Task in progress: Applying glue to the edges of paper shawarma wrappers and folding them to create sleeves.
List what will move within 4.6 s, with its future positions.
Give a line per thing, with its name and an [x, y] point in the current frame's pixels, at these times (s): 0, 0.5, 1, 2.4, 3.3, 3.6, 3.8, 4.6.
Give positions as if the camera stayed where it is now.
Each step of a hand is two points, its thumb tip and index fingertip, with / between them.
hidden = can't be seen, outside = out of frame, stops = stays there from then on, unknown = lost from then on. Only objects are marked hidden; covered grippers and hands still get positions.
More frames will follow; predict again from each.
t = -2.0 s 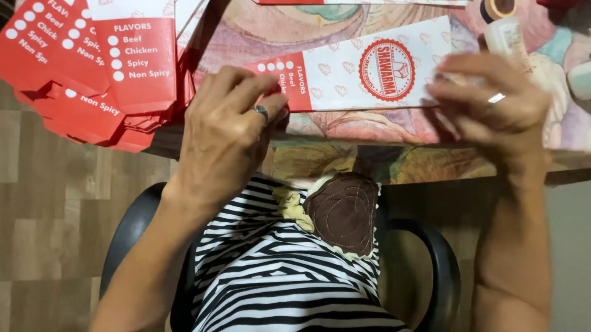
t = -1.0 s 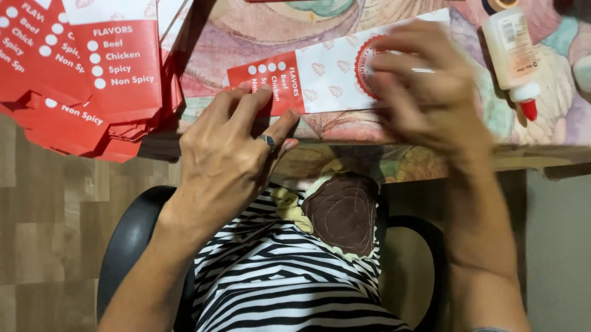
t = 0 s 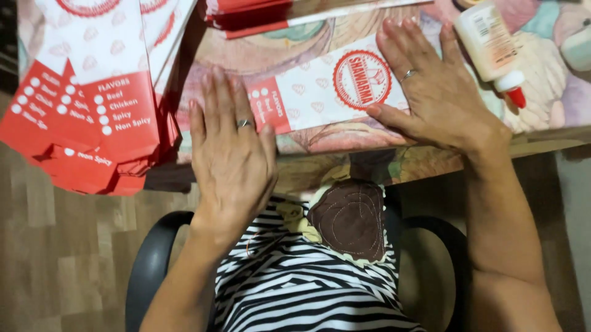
glue bottle with red tip: [490, 48] [490, 48] hidden [572, 53] [562, 79] [564, 88] outside [504, 86]
red and white shawarma wrapper: [331, 90] [329, 89] [345, 126] [122, 68] stops
red and white shawarma wrapper: hidden outside outside [343, 77] [347, 78] [351, 76] [351, 75] [352, 80]
left hand: [268, 123]/[232, 74] [329, 143]/[306, 99] [300, 151]/[305, 147] [278, 108]/[279, 108] [270, 70]/[257, 80] [265, 71]/[255, 82] [262, 77]/[257, 84] [275, 70]/[257, 83]
right hand: [370, 109]/[380, 35] [372, 108]/[379, 35] [428, 21]/outside [579, 51]/[583, 14] [567, 77]/outside [520, 91]/[583, 69] [571, 140]/[539, 92] [493, 77]/[537, 72]

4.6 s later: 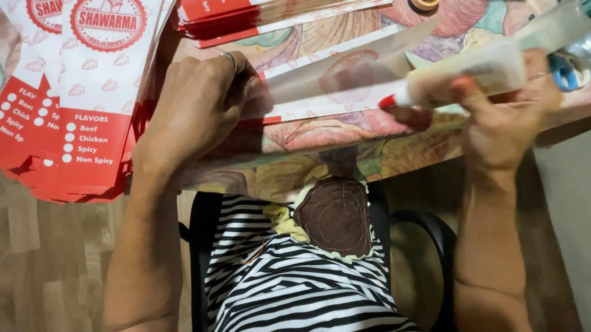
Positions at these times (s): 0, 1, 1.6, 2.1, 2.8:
glue bottle with red tip: [460, 79] [277, 98] [451, 57] [462, 52] [462, 52]
red and white shawarma wrapper: [325, 83] [349, 74] [315, 85] [315, 87] [306, 88]
left hand: [249, 78]/[234, 90] [255, 73]/[243, 81] [258, 115]/[268, 116] [272, 120]/[269, 125] [258, 152]/[265, 115]
right hand: [451, 73]/[489, 66] [276, 104]/[301, 88] [460, 28]/[481, 15] [376, 107]/[378, 104] [331, 100]/[327, 43]

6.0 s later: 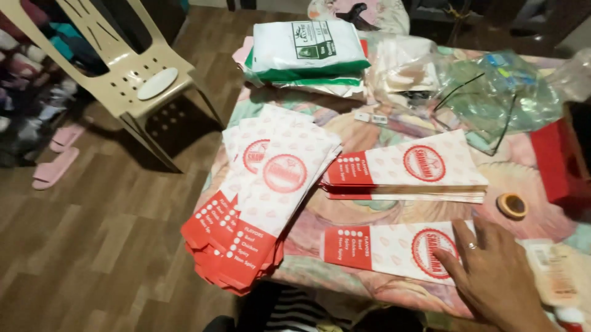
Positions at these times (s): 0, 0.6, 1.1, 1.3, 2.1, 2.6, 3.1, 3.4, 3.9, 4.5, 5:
glue bottle with red tip: [556, 279] [556, 279] [556, 279] [556, 279] [556, 279] [556, 279] [556, 279] [556, 279] [556, 279] [572, 274] [585, 269]
red and white shawarma wrapper: [402, 249] [397, 245] [395, 244] [403, 239] [399, 237] [395, 240] [373, 238] [274, 180] [275, 180] [270, 176] [270, 176]
red and white shawarma wrapper: [402, 166] [402, 166] [402, 166] [402, 166] [402, 166] [402, 166] [402, 166] [390, 162] [383, 230] [390, 230] [391, 227]
right hand: [436, 252]/[456, 221] [431, 250]/[452, 220] [436, 241]/[449, 214] [429, 252]/[425, 220] [383, 260]/[388, 214] [440, 273]/[462, 222] [457, 184]/[454, 168] [409, 180]/[404, 172] [425, 235]/[424, 217] [509, 234]/[520, 222] outside/[577, 256]

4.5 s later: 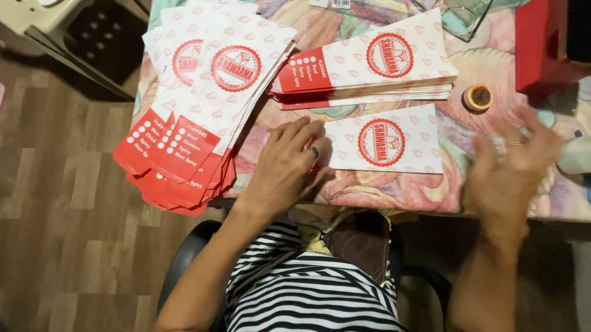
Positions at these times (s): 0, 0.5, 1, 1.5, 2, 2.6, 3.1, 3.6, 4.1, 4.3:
glue bottle with red tip: [531, 167] [547, 166] [430, 155] [515, 170] [392, 159] [393, 144] [485, 147] [492, 149] stops
red and white shawarma wrapper: [358, 144] [360, 139] [360, 138] [361, 133] [356, 122] [352, 132] [353, 140] [352, 141] [358, 141] [351, 141]
left hand: [333, 171]/[325, 142] [311, 147]/[311, 145] [326, 118]/[312, 122] [320, 113]/[312, 115] [318, 105]/[307, 113] [323, 109]/[304, 122] [336, 151]/[328, 123] [318, 160]/[320, 124] [363, 175]/[351, 125] [330, 167]/[299, 116]
right hand: [480, 137]/[494, 123] outside/[543, 152] [430, 155]/[463, 148] [528, 169]/[560, 167] [398, 161]/[427, 157] [411, 149]/[429, 138] [487, 135]/[524, 107] [378, 153]/[398, 107] [387, 160]/[419, 110] [387, 162]/[424, 113]

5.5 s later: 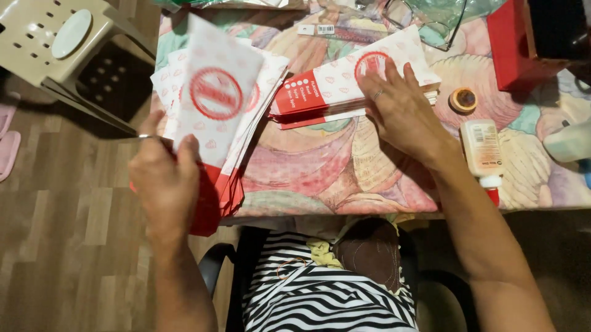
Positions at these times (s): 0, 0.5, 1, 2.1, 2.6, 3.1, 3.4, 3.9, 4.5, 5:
glue bottle with red tip: [483, 154] [483, 154] [483, 154] [483, 154] [483, 154] [483, 149] [519, 144] [539, 166] [431, 166] [505, 166]
red and white shawarma wrapper: [209, 124] [217, 133] stops
red and white shawarma wrapper: [347, 79] [349, 147] [342, 149] [356, 140] [356, 140] [357, 153] [353, 151] stops
left hand: [186, 139]/[159, 112] [204, 129]/[164, 121] [195, 85]/[152, 58] unknown
right hand: [365, 110]/[359, 76] [357, 164]/[355, 155] [354, 162]/[354, 147] [391, 91]/[390, 77] [383, 99]/[382, 66] [476, 150]/[517, 117] [520, 138]/[533, 140] [548, 170]/[582, 156] [431, 167]/[461, 158] [506, 162]/[544, 160]

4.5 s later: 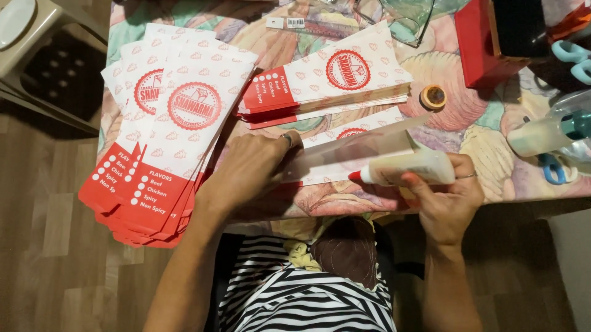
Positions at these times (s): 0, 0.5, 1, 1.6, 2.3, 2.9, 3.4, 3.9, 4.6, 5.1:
glue bottle with red tip: [408, 170] [479, 168] [467, 170] [318, 179] [458, 141] stops
red and white shawarma wrapper: [334, 155] [332, 154] [332, 153] [339, 144] [334, 157] [328, 159] [330, 156] [324, 195] [183, 146] [185, 147]
red and white shawarma wrapper: [323, 79] [323, 79] [323, 79] [323, 79] [323, 79] [323, 79] [323, 79] [323, 79] [324, 116] [337, 159]
left hand: [293, 164]/[284, 154] [294, 151]/[282, 152] [293, 142]/[278, 149] [299, 135]/[295, 138] [323, 172]/[318, 149] [298, 188]/[287, 151] [348, 225]/[339, 168] [306, 212]/[316, 204] [188, 142]/[170, 123] [315, 185]/[311, 171]
right hand: [408, 171]/[437, 162] [480, 165]/[514, 162] [464, 165]/[499, 166] [321, 183]/[342, 168] [460, 128]/[490, 104] [368, 163]/[369, 127] [372, 164]/[383, 121] [421, 138]/[409, 106] [359, 140]/[343, 122] [454, 150]/[499, 120]

